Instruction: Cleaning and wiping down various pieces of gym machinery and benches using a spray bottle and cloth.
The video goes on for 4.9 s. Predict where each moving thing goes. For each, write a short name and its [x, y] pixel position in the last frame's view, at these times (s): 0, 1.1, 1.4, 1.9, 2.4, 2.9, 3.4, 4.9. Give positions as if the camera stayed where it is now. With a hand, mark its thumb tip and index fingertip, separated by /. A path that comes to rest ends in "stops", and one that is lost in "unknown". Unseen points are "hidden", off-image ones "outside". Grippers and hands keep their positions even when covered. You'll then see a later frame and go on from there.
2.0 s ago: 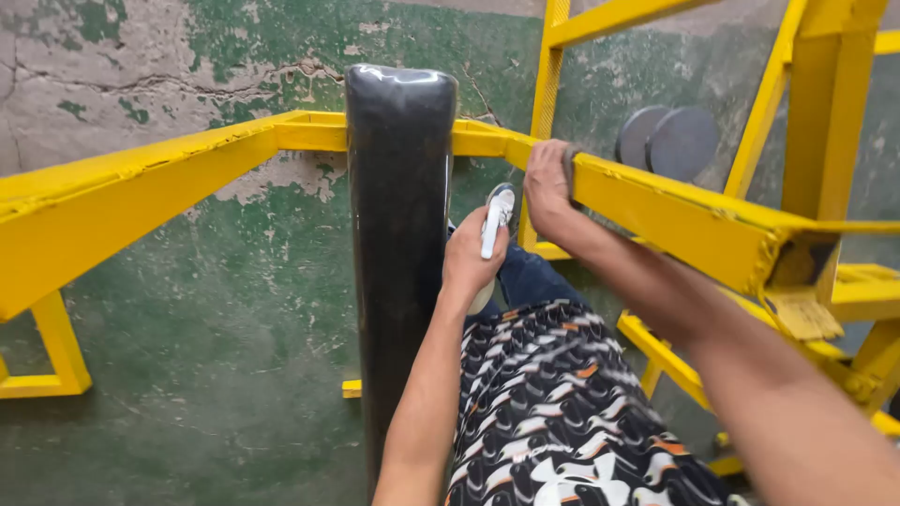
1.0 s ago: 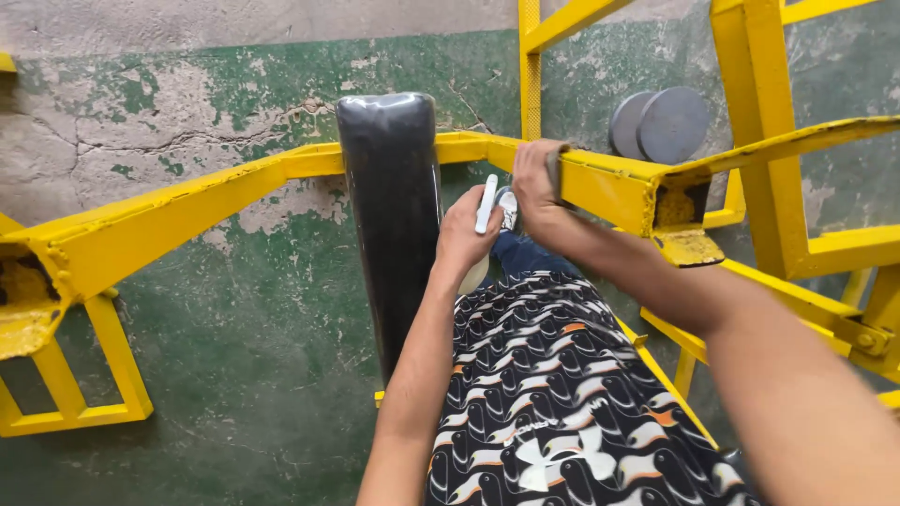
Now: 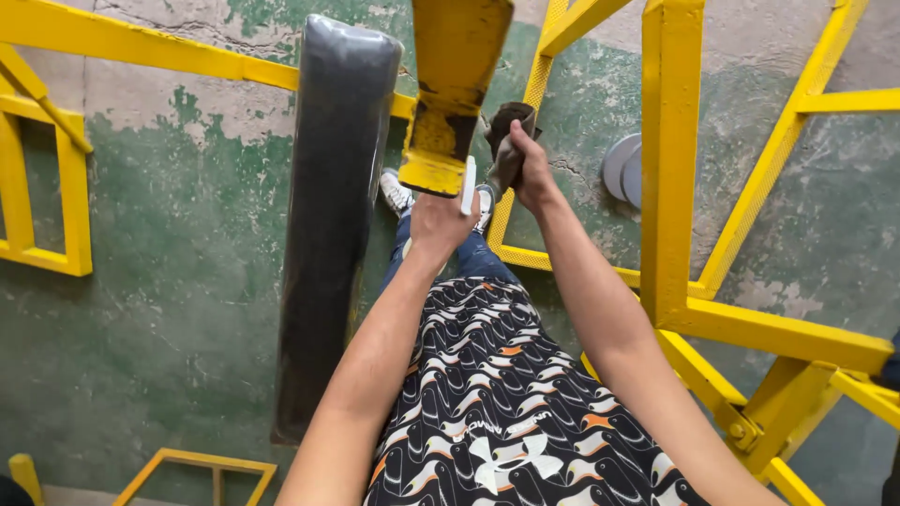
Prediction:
white spray bottle: [467, 197] [471, 210] [459, 216] [434, 234] [328, 374] [299, 495] outside outside
dark grey cleaning cloth: [506, 138] [481, 145] [472, 154] [461, 165] [348, 300] [291, 418] [271, 462] outside
left hand: [477, 196]/[467, 190] [480, 205]/[471, 179] [467, 210]/[452, 200] [438, 230]/[425, 215] [321, 369]/[315, 360] [286, 493]/[285, 490] outside outside
right hand: [516, 123]/[500, 135] [474, 116]/[457, 99] [464, 106]/[443, 111] [483, 139]/[469, 134] [328, 277]/[315, 271] [261, 420]/[257, 412] [244, 474]/[247, 474] outside

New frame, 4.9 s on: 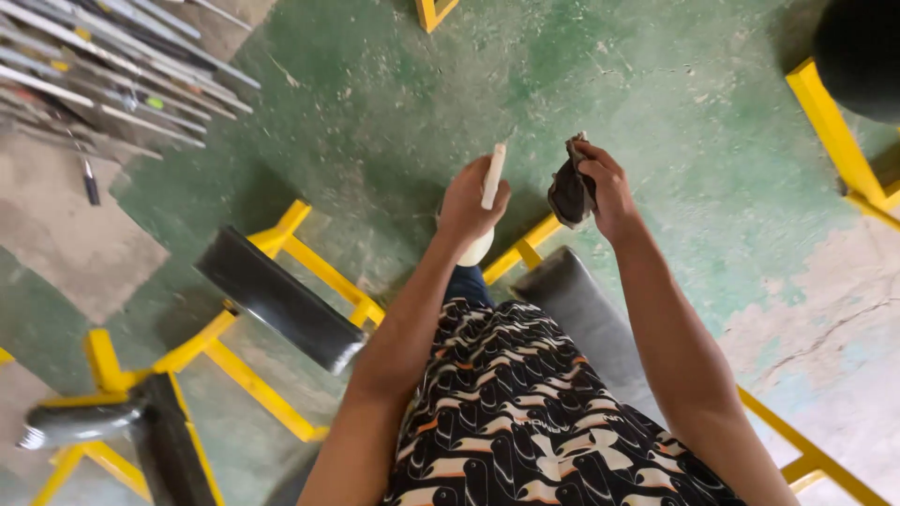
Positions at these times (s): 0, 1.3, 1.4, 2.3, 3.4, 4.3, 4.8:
white spray bottle: [489, 194] [772, 181] [818, 202] outside outside [846, 499] outside
dark grey cleaning cloth: [570, 190] [756, 238] [784, 258] [847, 441] [800, 502] [785, 468] [805, 476]
left hand: [503, 183]/[498, 166] [797, 185]/[805, 176] [844, 208]/[847, 201] outside outside [837, 500]/[834, 505] outside
right hand: [585, 166]/[573, 146] [799, 236]/[803, 220] [826, 261]/[831, 246] [870, 466]/[870, 461] outside [801, 453]/[808, 473] [812, 463]/[809, 480]

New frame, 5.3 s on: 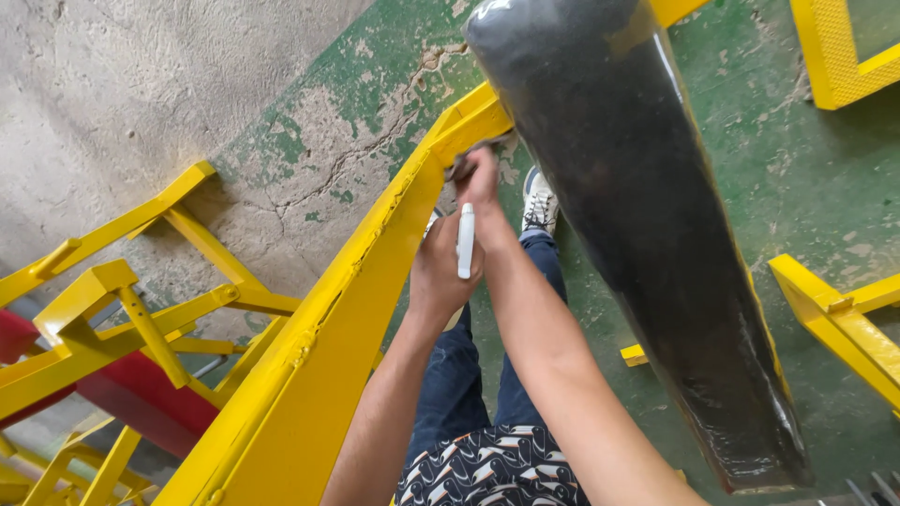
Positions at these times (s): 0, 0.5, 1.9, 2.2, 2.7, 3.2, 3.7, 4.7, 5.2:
white spray bottle: [464, 257] [456, 279] [450, 350] [426, 368] [408, 353] [343, 364] [349, 328] [327, 339] [308, 367]
dark grey cleaning cloth: [464, 164] [474, 158] [405, 215] [417, 223] [433, 233] [369, 265] [436, 155] [382, 237] [401, 204]
left hand: [475, 243]/[470, 221] [463, 266]/[456, 233] [451, 330]/[427, 308] [420, 346]/[404, 329] [400, 338]/[380, 318] [334, 351]/[321, 323] [343, 320]/[338, 289] [325, 329]/[315, 295] [303, 356]/[294, 319]
right hand: [472, 159]/[471, 163] [465, 171]/[463, 176] [399, 273]/[393, 196] [438, 219]/[425, 180] [428, 240]/[439, 211] [399, 297]/[376, 265] [423, 211]/[411, 156] [370, 260]/[359, 216] [382, 235]/[379, 199]

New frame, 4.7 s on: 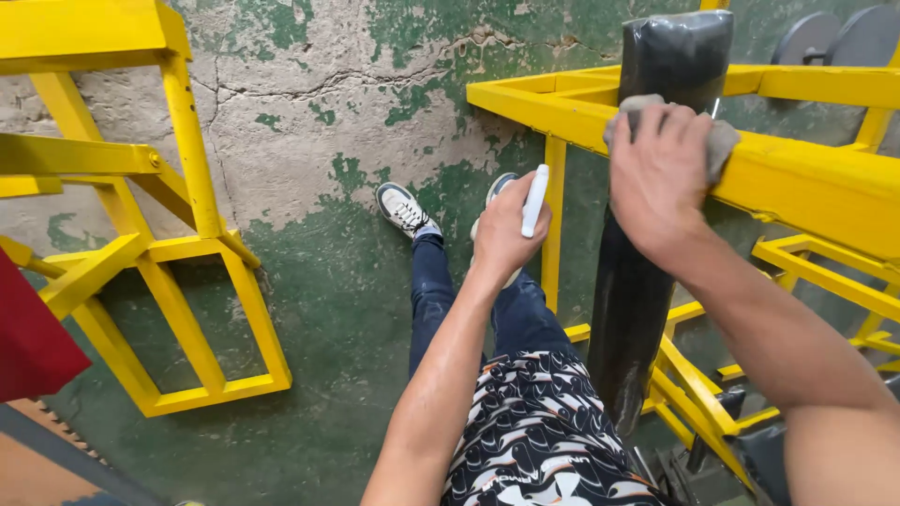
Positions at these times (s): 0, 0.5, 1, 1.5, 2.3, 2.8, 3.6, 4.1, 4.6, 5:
white spray bottle: [530, 218] [538, 233] [572, 247] [587, 249] [531, 314] [413, 351] [259, 357] [229, 361] [226, 322] [227, 313]
dark grey cleaning cloth: [675, 135] [636, 124] [645, 124] [676, 137] [491, 188] [405, 249] [259, 231] [204, 176] [215, 106] [214, 128]
left hand: [543, 205]/[539, 172] [553, 218]/[549, 181] [588, 230]/[586, 196] [601, 233]/[589, 197] [535, 305]/[515, 288] [410, 343]/[394, 325] [255, 350]/[241, 331] [211, 352]/[203, 335] [205, 314]/[189, 297] [207, 307]/[190, 293]
right hand: [629, 153]/[628, 116] [590, 145]/[598, 115] [603, 132]/[613, 100] [626, 182]/[634, 137] [516, 204]/[484, 177] [433, 263]/[389, 235] [276, 257]/[242, 202] [251, 234]/[208, 235] [225, 150]/[206, 139] [224, 160]/[219, 149]

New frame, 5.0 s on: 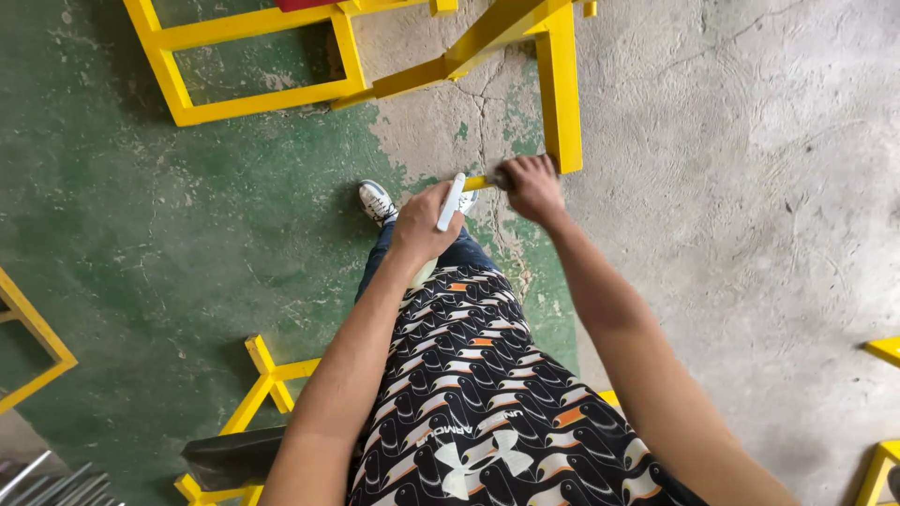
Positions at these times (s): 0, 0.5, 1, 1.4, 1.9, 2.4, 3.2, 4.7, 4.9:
white spray bottle: [446, 218] [439, 213] [444, 211] [450, 211] [470, 214] [482, 195] [429, 128] [404, 84] [411, 85]
dark grey cleaning cloth: [515, 173] [492, 173] [479, 182] [516, 171] [554, 115] [555, 109] [559, 58] [534, 31] [517, 46]
left hand: [454, 211]/[454, 194] [449, 207]/[446, 190] [451, 205]/[451, 183] [459, 206]/[456, 189] [476, 207]/[476, 192] [490, 185]/[491, 165] [439, 118]/[450, 99] [414, 79]/[415, 57] [420, 76]/[420, 57]
right hand: [498, 177]/[499, 169] [469, 200]/[458, 181] [457, 183]/[467, 188] [523, 176]/[506, 166] [533, 147]/[561, 107] [544, 136]/[531, 107] [539, 72]/[534, 32] [496, 36]/[500, 17] [484, 48]/[486, 29]

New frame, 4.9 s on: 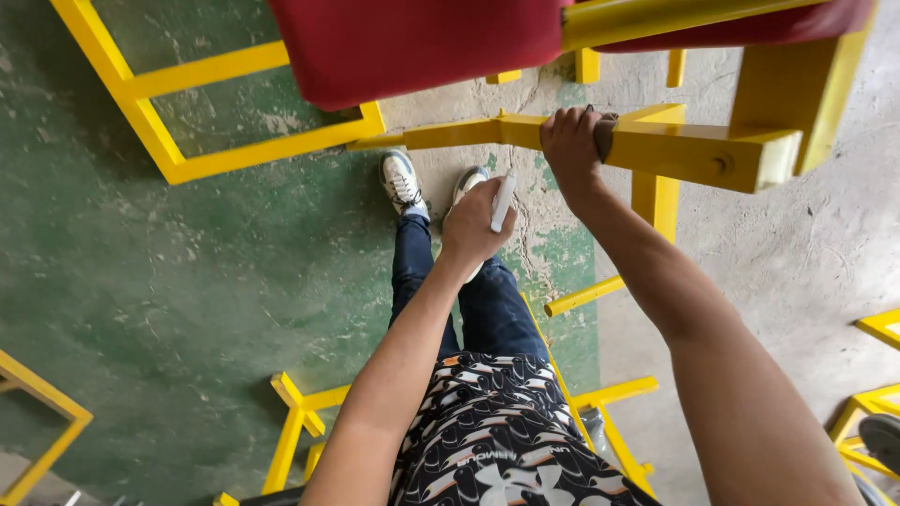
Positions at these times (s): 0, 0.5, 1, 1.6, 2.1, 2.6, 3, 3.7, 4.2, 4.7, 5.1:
white spray bottle: [499, 216] [484, 205] [448, 197] [399, 204] [384, 206] [367, 204] [357, 208] [355, 202] [334, 208] [234, 202] [211, 187]
dark grey cleaning cloth: [599, 135] [553, 128] [488, 126] [430, 132] [478, 120] [415, 132] [393, 132] [350, 139] [439, 131] [316, 48] outside
left hand: [511, 209]/[506, 181] [493, 195]/[483, 175] [454, 185]/[443, 167] [403, 195]/[392, 178] [388, 197]/[376, 183] [370, 198]/[356, 181] [361, 203]/[344, 185] [356, 189]/[349, 175] [336, 184]/[343, 192] [238, 181]/[225, 138] [213, 163]/[211, 131]
right hand: [557, 133]/[560, 113] [527, 135]/[522, 114] [473, 150]/[466, 119] [429, 152]/[402, 130] [458, 131]/[468, 107] [410, 143]/[397, 123] [396, 155]/[370, 149] [363, 153]/[350, 125] [439, 149]/[442, 112] [294, 106]/[274, 54] [287, 41]/[289, 32]

